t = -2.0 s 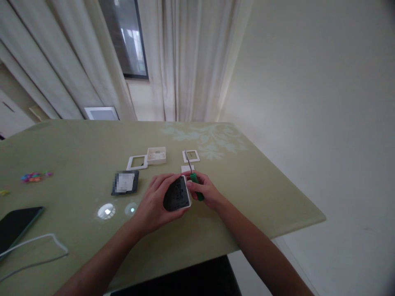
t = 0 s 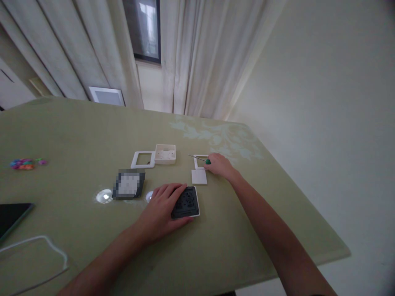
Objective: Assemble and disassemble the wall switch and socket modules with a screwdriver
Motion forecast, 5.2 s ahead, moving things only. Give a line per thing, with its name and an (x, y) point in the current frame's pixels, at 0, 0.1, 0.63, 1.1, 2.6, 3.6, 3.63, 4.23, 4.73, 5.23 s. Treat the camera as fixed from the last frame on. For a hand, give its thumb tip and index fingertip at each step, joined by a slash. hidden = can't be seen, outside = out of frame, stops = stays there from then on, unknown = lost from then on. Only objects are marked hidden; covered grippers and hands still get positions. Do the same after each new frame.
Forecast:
green-handled screwdriver: (207, 161) (207, 160) (212, 185) (210, 189) (207, 181) (222, 178) (222, 178) (222, 180) (208, 187) (199, 190)
small metal screw: hidden hidden (194, 190) (194, 194) (192, 199) (192, 199) (192, 199) hidden hidden hidden
left hand: (187, 214)/(188, 187) (188, 214)/(188, 187) (185, 211)/(185, 184) (183, 211)/(184, 184) (184, 213)/(185, 185) (183, 213)/(191, 196) (183, 214)/(192, 195) (184, 218)/(193, 201) stops
right hand: (204, 164)/(206, 160) (204, 163)/(206, 159) (198, 188)/(194, 191) (195, 192)/(195, 195) (200, 186)/(195, 180) (229, 173)/(240, 156) (228, 173)/(240, 156) (227, 176)/(242, 157) (199, 199)/(199, 174) (196, 195)/(185, 176)

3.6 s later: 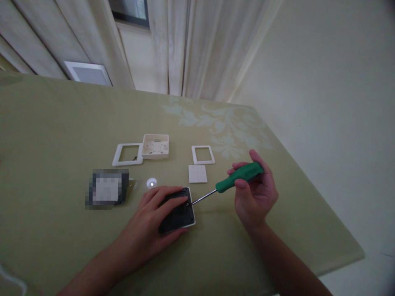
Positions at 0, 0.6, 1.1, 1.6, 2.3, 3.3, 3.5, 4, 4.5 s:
green-handled screwdriver: (227, 183) (229, 188) (209, 212) (194, 223) (195, 208) (199, 214) (204, 203) (202, 211) (216, 204)
left hand: (178, 220)/(188, 200) (180, 225)/(189, 207) (183, 225)/(191, 207) (183, 222)/(191, 205) (183, 227)/(192, 206) (183, 225)/(192, 202) stops
right hand: (236, 177)/(254, 153) (236, 183)/(258, 156) (195, 227)/(194, 194) (189, 230)/(170, 200) (198, 226)/(175, 184) (198, 223)/(181, 200) (197, 215)/(190, 183) (196, 226)/(176, 192) (199, 198)/(213, 193)

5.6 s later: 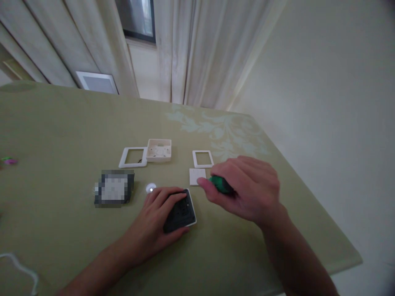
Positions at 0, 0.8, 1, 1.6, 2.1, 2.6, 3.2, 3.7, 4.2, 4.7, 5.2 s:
green-handled screwdriver: (216, 183) (209, 192) (208, 189) (209, 196) (204, 186) (196, 193) (203, 185) (209, 182) (237, 165) (227, 170) (223, 170)
black switch module in white box: (180, 210) (180, 210) (180, 210) (184, 217) (185, 213) (186, 216) (188, 214) (188, 217) (192, 225) (204, 246) (204, 246)
white switch rocker: (193, 177) (193, 177) (193, 177) (193, 177) (193, 177) (193, 177) (193, 177) (193, 177) (193, 177) (193, 177) (208, 266)
left hand: (183, 223)/(188, 198) (182, 222)/(191, 203) (181, 222)/(190, 202) (184, 229)/(194, 207) (188, 219)/(191, 195) (189, 214)/(192, 192) (191, 213)/(192, 191) (190, 213)/(191, 191) (195, 223)/(195, 197) (195, 176)/(193, 166) (189, 240)/(191, 218)
right hand: (198, 180)/(214, 182) (200, 181)/(210, 183) (202, 173)/(211, 178) (200, 181)/(205, 185) (194, 170)/(193, 166) (188, 191)/(178, 167) (197, 183)/(189, 159) (201, 180)/(206, 153) (244, 156)/(239, 152) (234, 158)/(227, 155) (231, 159)/(224, 157)

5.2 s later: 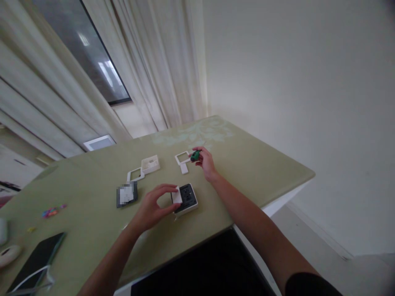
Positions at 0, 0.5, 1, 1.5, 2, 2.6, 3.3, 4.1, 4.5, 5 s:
white switch rocker: (184, 169) (184, 169) (184, 169) (184, 169) (184, 169) (184, 173) (186, 194) (188, 194) (188, 194) (188, 197)
left hand: (178, 203)/(177, 192) (181, 205)/(182, 197) (179, 206)/(184, 195) (179, 208)/(186, 195) (182, 209)/(186, 198) (187, 172)/(184, 169) (189, 198)/(189, 189) (188, 198)/(190, 192) (189, 197)/(190, 196) (189, 167)/(187, 163)

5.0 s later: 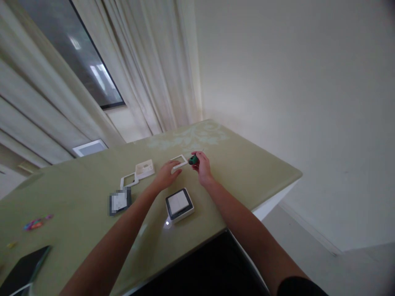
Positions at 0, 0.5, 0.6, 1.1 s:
thin white switch frame: (179, 162) (172, 169) (175, 190) (182, 202)
left hand: (184, 170)/(182, 166) (180, 176)/(173, 179) (182, 196)/(179, 186) (184, 217)/(183, 189)

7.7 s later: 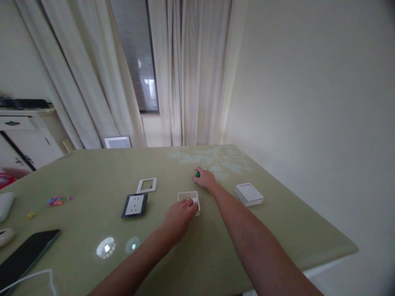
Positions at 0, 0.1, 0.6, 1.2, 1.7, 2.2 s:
green-handled screwdriver: (198, 172) (199, 173) (203, 184) (203, 187) (209, 191) (202, 190)
open cream mounting box: (188, 203) (188, 208) (187, 218) stops
black and white socket module: (135, 205) (135, 205) (135, 205) (138, 202) (187, 195) (191, 196)
left hand: (188, 212)/(194, 214) (189, 219)/(197, 222) (153, 200)/(148, 189) (147, 200)/(144, 195) (191, 196)/(190, 183) (188, 217)/(190, 189)
right hand: (194, 177)/(197, 172) (194, 177)/(196, 173) (198, 189)/(201, 184) (197, 192)/(200, 186) (201, 178)/(199, 183) (195, 187)/(197, 188)

